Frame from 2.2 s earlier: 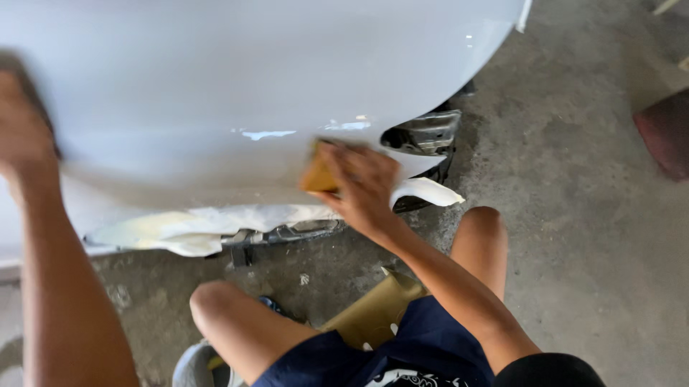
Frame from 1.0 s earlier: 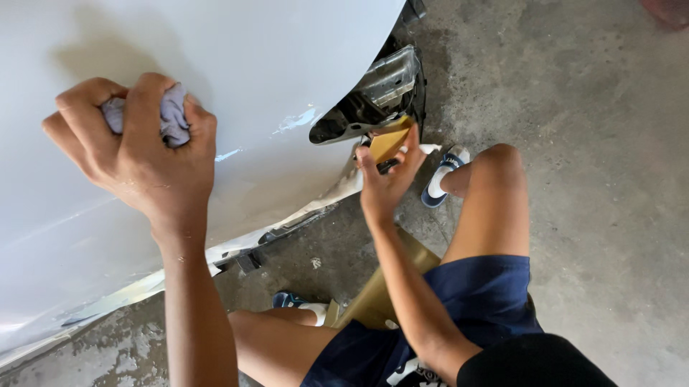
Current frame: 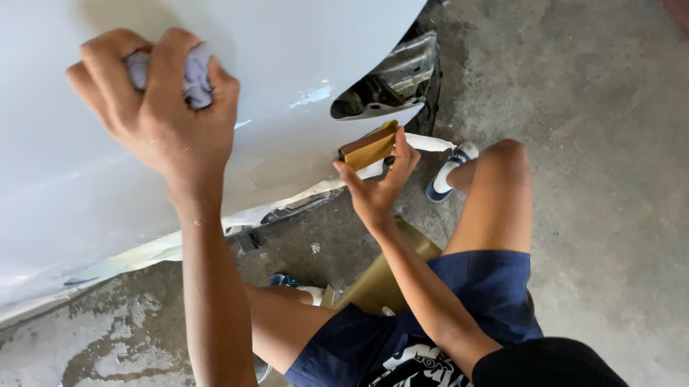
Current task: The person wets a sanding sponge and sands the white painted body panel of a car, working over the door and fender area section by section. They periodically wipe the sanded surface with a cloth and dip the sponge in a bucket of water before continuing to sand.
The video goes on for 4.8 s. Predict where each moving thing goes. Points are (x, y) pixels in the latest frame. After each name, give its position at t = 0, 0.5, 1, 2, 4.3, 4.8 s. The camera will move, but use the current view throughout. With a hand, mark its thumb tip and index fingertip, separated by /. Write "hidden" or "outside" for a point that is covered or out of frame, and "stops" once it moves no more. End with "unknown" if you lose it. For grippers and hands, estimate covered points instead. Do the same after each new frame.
yellow and black sanding block: (369, 147) (335, 146) (369, 146) (336, 145) (376, 190) (416, 197)
pale lavender cloth: (181, 73) (59, 116) (74, 106) (236, 61) hidden (373, 197)
left hand: (203, 78)/(191, 48) (93, 107)/(72, 87) (96, 120)/(80, 94) (245, 73)/(240, 49) outside (377, 195)/(369, 181)
right hand: (329, 162)/(396, 126) (303, 171)/(336, 114) (345, 161)/(371, 118) (341, 161)/(355, 124) (372, 214)/(372, 170) (435, 205)/(403, 171)

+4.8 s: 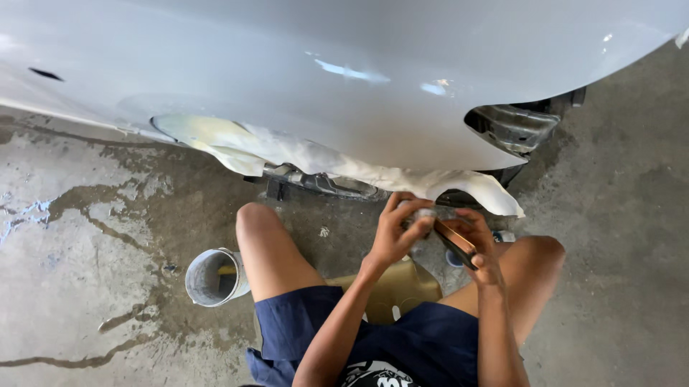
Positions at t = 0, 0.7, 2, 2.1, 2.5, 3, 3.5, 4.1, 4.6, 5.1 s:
yellow and black sanding block: (455, 243) (396, 216) (351, 195) (331, 195) (339, 213) (315, 200) (244, 176) (132, 120) (145, 123) (157, 122)
pale lavender cloth: (423, 218) (375, 198) (392, 205) (390, 209) (385, 229) (364, 186) (304, 137) (130, 34) (113, 38) (117, 48)
left hand: (428, 219)/(428, 204) (396, 230)/(374, 167) (347, 208)/(341, 199) (327, 207)/(318, 199) (346, 233)/(344, 209) (341, 238)/(312, 214) (271, 190)/(247, 182) (118, 108)/(127, 121) (130, 111)/(126, 114) (155, 113)/(146, 114)
right hand: (469, 259)/(457, 215) (418, 252)/(410, 184) (381, 223)/(386, 193) (393, 216)/(397, 191) (391, 216)/(390, 188) (368, 163)/(346, 163) (303, 132)/(294, 115) (148, 49)/(111, 41) (126, 55)/(95, 44) (143, 64)/(103, 51)

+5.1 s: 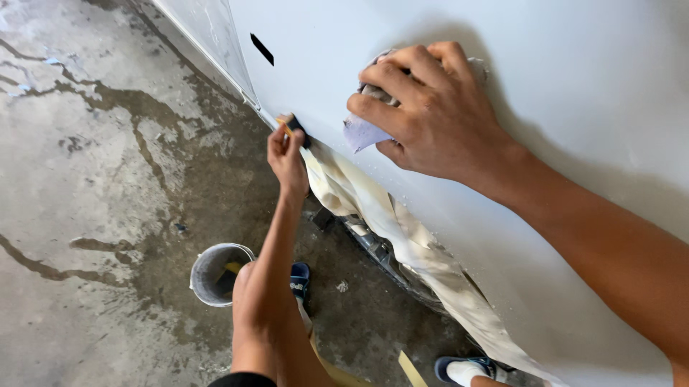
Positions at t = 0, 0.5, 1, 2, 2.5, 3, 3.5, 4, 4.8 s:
yellow and black sanding block: (294, 130) (375, 187) (391, 206) (347, 171) (444, 271) (457, 277) (402, 236) (370, 194) (475, 293)
pale lavender cloth: (374, 111) (365, 116) (354, 119) (498, 229) (472, 224) (455, 197) (459, 196) (453, 196) (459, 194)
left hand: (300, 124)/(287, 115) (387, 210)/(378, 186) (410, 226)/(386, 202) (370, 187)/(342, 168) (460, 294)/(436, 265) (473, 288)/(454, 278) (416, 235)/(386, 222) (386, 204)/(360, 190) (485, 324)/(485, 297)
right hand: (379, 132)/(364, 109) (379, 136)/(355, 110) (367, 140)/(343, 107) (466, 228)/(478, 203) (479, 216)/(503, 209) (466, 194)/(492, 194) (465, 201)/(486, 191) (464, 203)/(478, 190) (461, 201)/(485, 185)

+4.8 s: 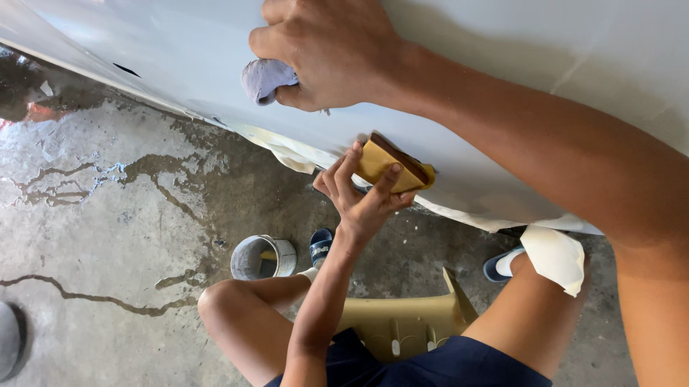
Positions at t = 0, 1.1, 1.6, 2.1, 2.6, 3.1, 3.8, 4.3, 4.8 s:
yellow and black sanding block: (393, 166) (230, 99) (230, 92) (216, 84) (206, 82) (194, 87) (186, 94) (187, 101) (196, 111)
pale lavender cloth: (269, 78) (296, 63) (312, 54) (329, 43) (359, 33) (369, 33) (356, 37) (351, 40) (351, 48)
left hand: (421, 190)/(400, 165) (253, 95)/(220, 87) (253, 87)/(219, 79) (235, 79)/(209, 78) (217, 75)/(196, 77) (194, 75)/(182, 78) (172, 76)/(172, 85) (169, 83)/(168, 89) (179, 94)/(178, 101)
right hand: (284, 85)/(280, 58) (302, 71)/(303, 46) (321, 68)/(315, 37) (329, 51)/(327, 24) (352, 47)/(357, 12) (360, 52)/(359, 29) (353, 56)/(354, 23) (346, 53)/(346, 20) (348, 60)/(349, 29)

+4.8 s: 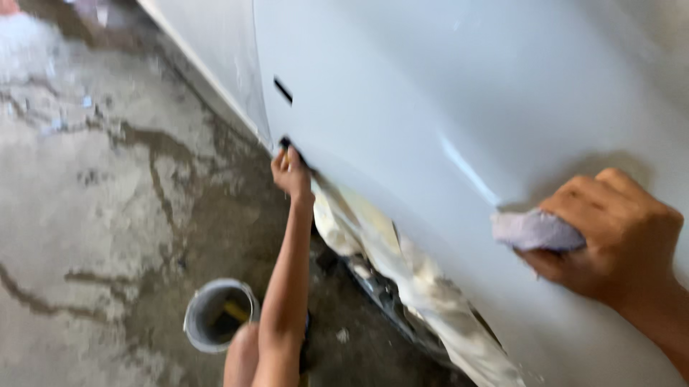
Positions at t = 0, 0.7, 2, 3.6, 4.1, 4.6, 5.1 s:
yellow and black sanding block: (287, 153) (311, 234) (349, 322) (352, 324) (331, 321) (322, 324) (325, 326)
pale lavender cloth: (536, 231) (529, 221) (514, 176) (429, 81) (463, 135) (526, 206) (552, 243)
left hand: (287, 133)/(276, 135) (320, 245)/(310, 227) (355, 338)/(354, 309) (360, 341)/(360, 311) (340, 335)/(338, 309) (330, 340)/(329, 312) (333, 341)/(333, 314)
right hand: (521, 235)/(549, 220) (511, 219)/(546, 208) (473, 174)/(517, 171) (423, 80)/(447, 90) (463, 141)/(485, 137) (522, 207)/(548, 211) (544, 234)/(573, 245)

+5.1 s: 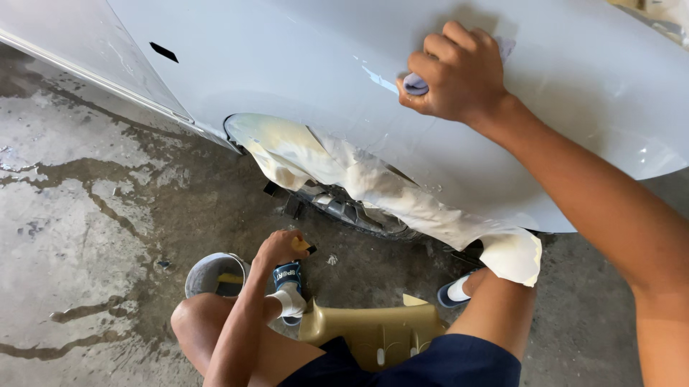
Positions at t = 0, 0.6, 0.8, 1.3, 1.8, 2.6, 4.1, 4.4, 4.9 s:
yellow and black sanding block: (303, 246) (327, 236) (330, 233) (301, 243) (329, 233) (331, 220) (326, 216) (282, 223) (268, 196)
pale lavender cloth: (418, 84) (405, 93) (396, 87) (439, 145) (479, 199) hidden (267, 85) (201, 96) (230, 185)
left hand: (312, 254)/(306, 236) (334, 248)/(329, 226) (338, 243)/(332, 223) (313, 252)/(307, 234) (335, 242)/(330, 224) (337, 234)/(336, 209) (333, 230)/(324, 207) (290, 230)/(273, 219) (277, 198)/(256, 193)
right hand: (411, 79)/(430, 78) (397, 85)/(413, 86) (341, 100)/(355, 104) (413, 228)/(415, 228) (452, 220)/(478, 197) (287, 123)/(292, 114) (265, 113)/(268, 116) (203, 122)/(206, 124) (228, 182)/(215, 181)

